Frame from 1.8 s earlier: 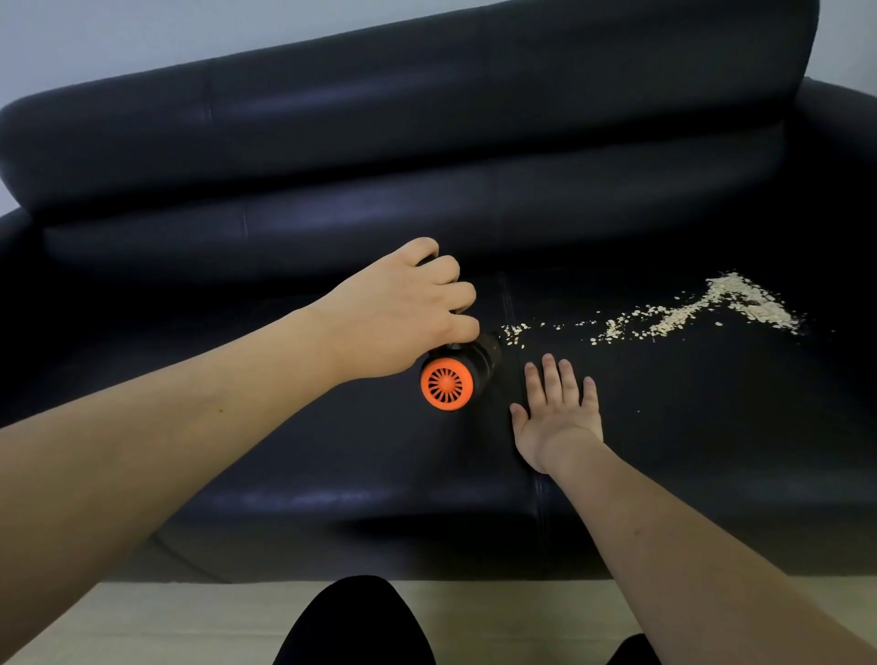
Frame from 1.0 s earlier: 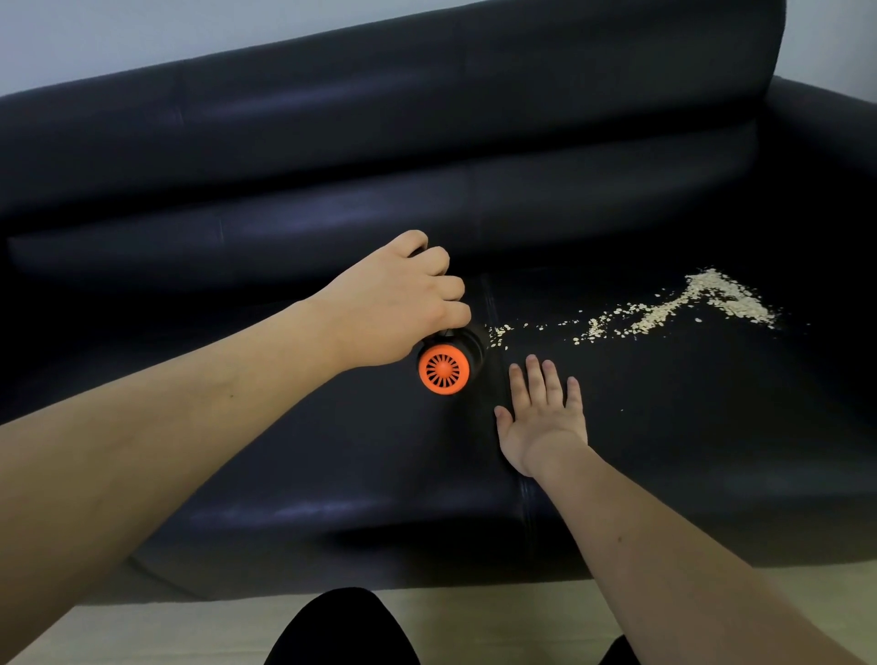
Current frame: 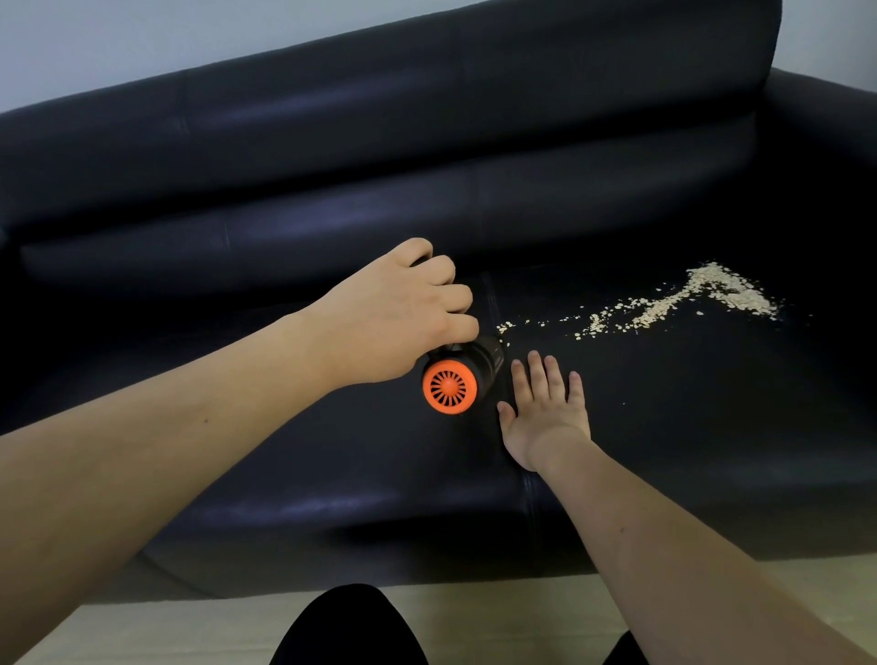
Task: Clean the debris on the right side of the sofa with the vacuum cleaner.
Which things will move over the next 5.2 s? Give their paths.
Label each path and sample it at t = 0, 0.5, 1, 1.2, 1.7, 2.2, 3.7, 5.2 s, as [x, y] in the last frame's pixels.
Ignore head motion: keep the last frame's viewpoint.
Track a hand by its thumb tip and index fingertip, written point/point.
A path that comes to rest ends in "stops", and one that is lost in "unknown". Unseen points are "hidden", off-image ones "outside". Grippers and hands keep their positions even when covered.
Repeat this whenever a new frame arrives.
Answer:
black and orange handheld vacuum cleaner: [460, 366] [468, 371] [470, 363] [473, 366] [475, 371] [460, 373] [518, 381] [619, 520]
left hand: [427, 331]/[460, 333] [445, 332]/[467, 334] [451, 329]/[472, 328] [456, 332]/[474, 330] [451, 337]/[473, 335] [434, 338]/[451, 336] [486, 351]/[507, 346] [577, 464]/[609, 463]
right hand: [503, 398]/[521, 356] [504, 398]/[526, 354] [503, 397]/[525, 354] [504, 397]/[525, 353] [503, 398]/[524, 354] [504, 398]/[525, 354] [585, 397]/[629, 345] [637, 474]/[689, 376]

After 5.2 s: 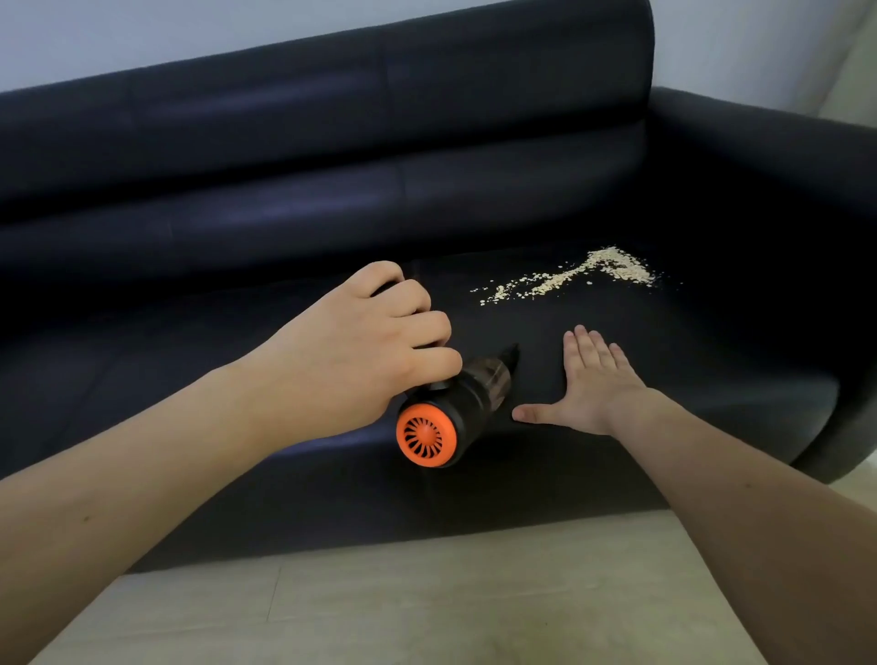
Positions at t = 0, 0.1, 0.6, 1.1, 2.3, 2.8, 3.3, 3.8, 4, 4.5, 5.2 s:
black and orange handheld vacuum cleaner: [448, 406] [451, 411] [444, 371] [451, 347] [458, 306] [465, 300] [472, 324] [474, 329] [479, 327] [480, 320] [483, 307]
left hand: [411, 357]/[444, 361] [415, 363]/[445, 366] [400, 338]/[428, 333] [411, 326]/[438, 317] [414, 281]/[446, 274] [416, 271]/[451, 266] [427, 288]/[456, 289] [430, 294]/[460, 293] [435, 294]/[463, 293] [439, 287]/[463, 286] [451, 274]/[470, 273]
right hand: [513, 409]/[570, 329] [517, 412]/[575, 332] [520, 386]/[562, 332] [505, 355]/[527, 317] [504, 344]/[522, 308] stops

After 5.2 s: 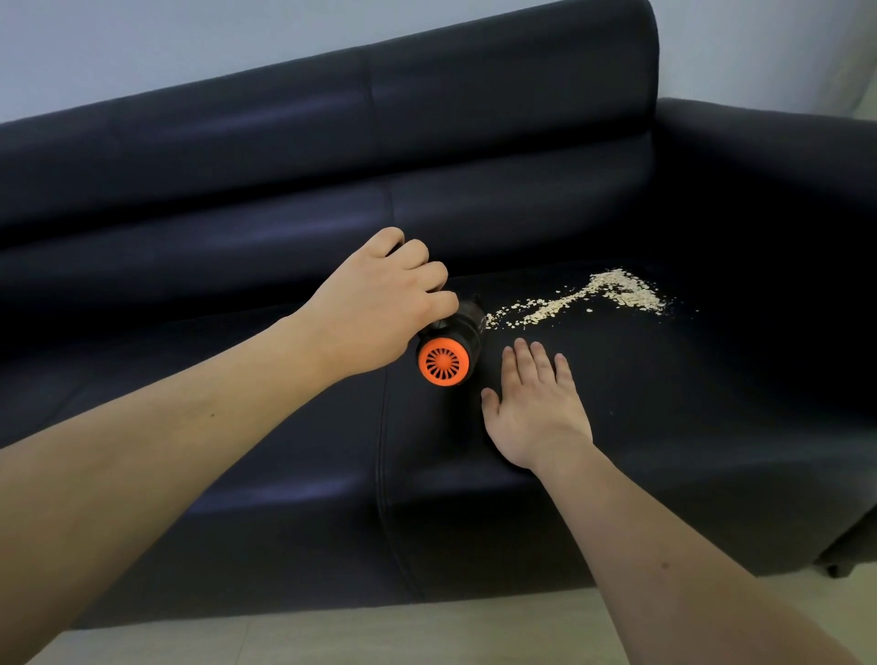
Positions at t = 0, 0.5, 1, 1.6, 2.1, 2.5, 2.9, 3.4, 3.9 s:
black and orange handheld vacuum cleaner: [451, 341] [445, 370] [447, 378] [460, 376] [465, 374] [455, 359] [460, 353] [474, 349] [470, 355]
left hand: [411, 303]/[437, 301] [404, 326]/[429, 327] [405, 333]/[431, 334] [415, 330]/[441, 331] [415, 329]/[443, 331] [413, 318]/[436, 320] [415, 317]/[441, 315] [433, 312]/[459, 311] [428, 316]/[454, 315]

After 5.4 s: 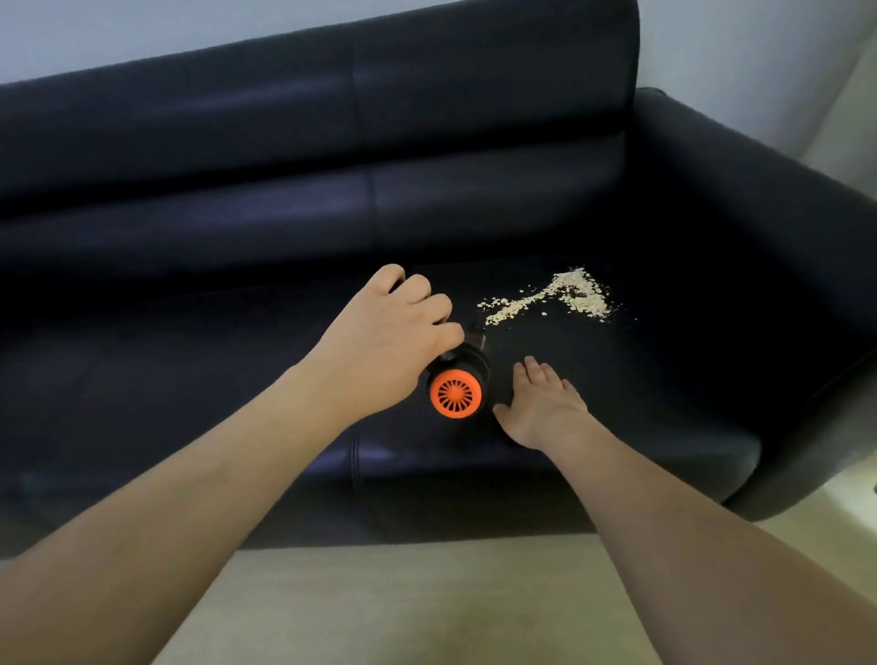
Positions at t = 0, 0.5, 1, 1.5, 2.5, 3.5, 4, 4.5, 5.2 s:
black and orange handheld vacuum cleaner: [458, 373] [481, 361] [454, 324] [453, 327] [447, 333] [450, 357] [467, 367] [487, 373] [495, 359]
left hand: [421, 347]/[451, 335] [428, 373]/[451, 342] [408, 327]/[430, 299] [404, 328]/[426, 303] [396, 332]/[421, 305] [395, 350]/[425, 328] [416, 350]/[440, 340] [437, 354]/[459, 346] [448, 342]/[469, 335]
right hand: [497, 400]/[517, 354] [528, 392]/[538, 352] [507, 365]/[522, 330] [511, 357]/[522, 326] [518, 359]/[525, 328] [520, 359]/[529, 327] [525, 361]/[536, 330] stops

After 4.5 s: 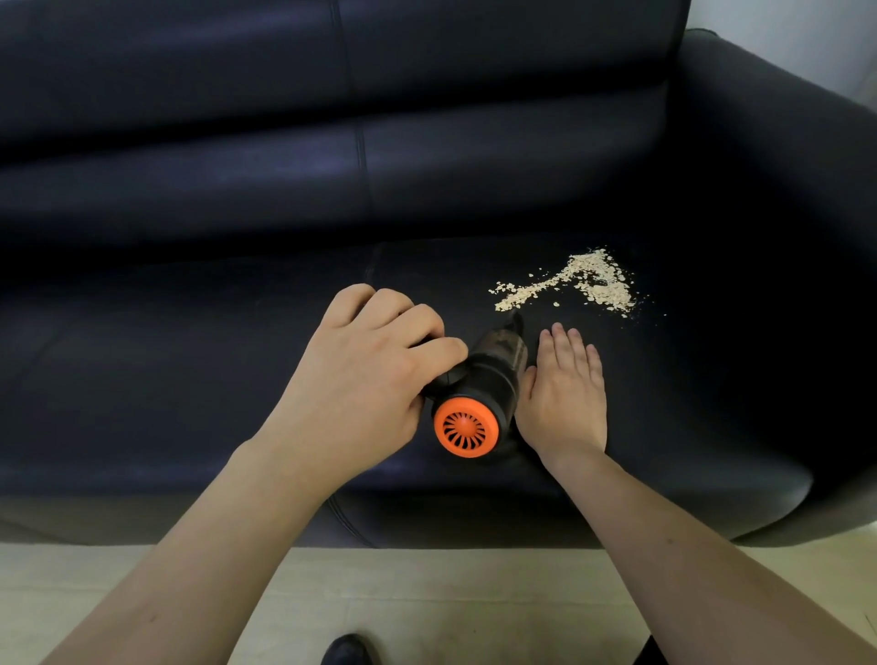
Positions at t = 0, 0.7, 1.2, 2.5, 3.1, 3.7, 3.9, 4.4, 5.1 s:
black and orange handheld vacuum cleaner: [478, 391] [490, 372] [473, 381] [453, 353] [464, 340] [467, 333] [469, 323] [439, 310] [476, 259]
left hand: [416, 367]/[446, 354] [431, 351]/[460, 338] [411, 360]/[444, 344] [397, 343]/[422, 316] [410, 330]/[435, 304] [412, 323]/[442, 300] [415, 315]/[444, 291] [385, 308]/[415, 280] [426, 256]/[460, 228]
right hand: [534, 363]/[550, 327] [529, 365]/[549, 327] [533, 363]/[551, 325] [521, 362]/[544, 319] [524, 362]/[541, 322] [524, 361]/[541, 321] [524, 361]/[538, 324] [520, 362]/[539, 325] [565, 351]/[578, 339]

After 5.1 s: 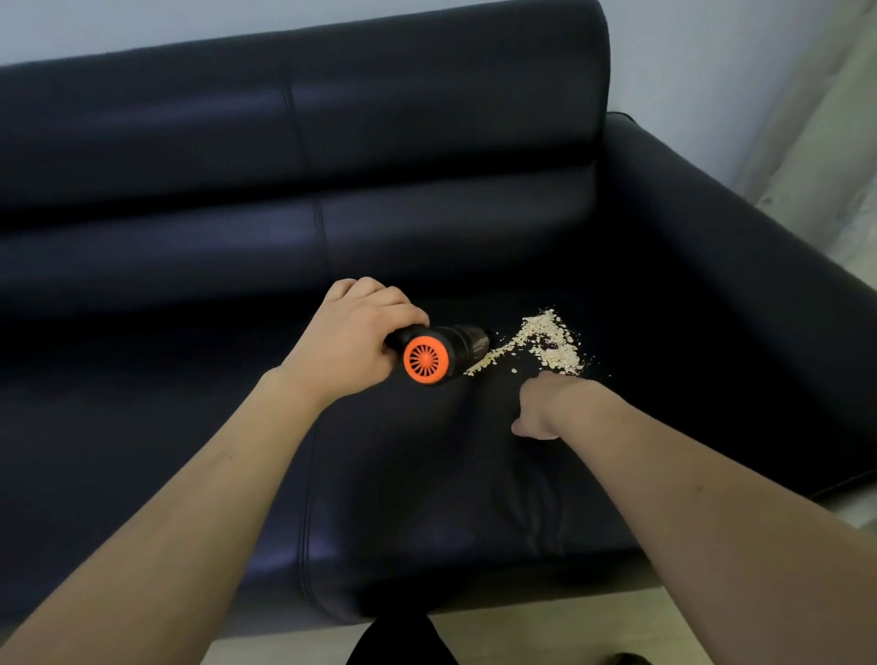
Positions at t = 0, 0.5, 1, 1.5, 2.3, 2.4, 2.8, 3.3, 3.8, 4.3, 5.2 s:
black and orange handheld vacuum cleaner: [440, 350] [464, 341] [405, 370] [415, 387] [406, 405] [402, 410] [403, 430] [415, 422] [419, 409] [424, 410] [444, 418]
left hand: [393, 349]/[423, 322] [417, 336]/[448, 312] [352, 367]/[387, 341] [355, 381]/[393, 358] [343, 398]/[384, 372] [337, 406]/[379, 380] [337, 421]/[379, 398] [349, 418]/[387, 391] [353, 408]/[388, 379] [358, 408]/[394, 379] [384, 411]/[416, 385]
right hand: [526, 420]/[536, 404] [517, 455]/[525, 391] [487, 470]/[514, 391] stops

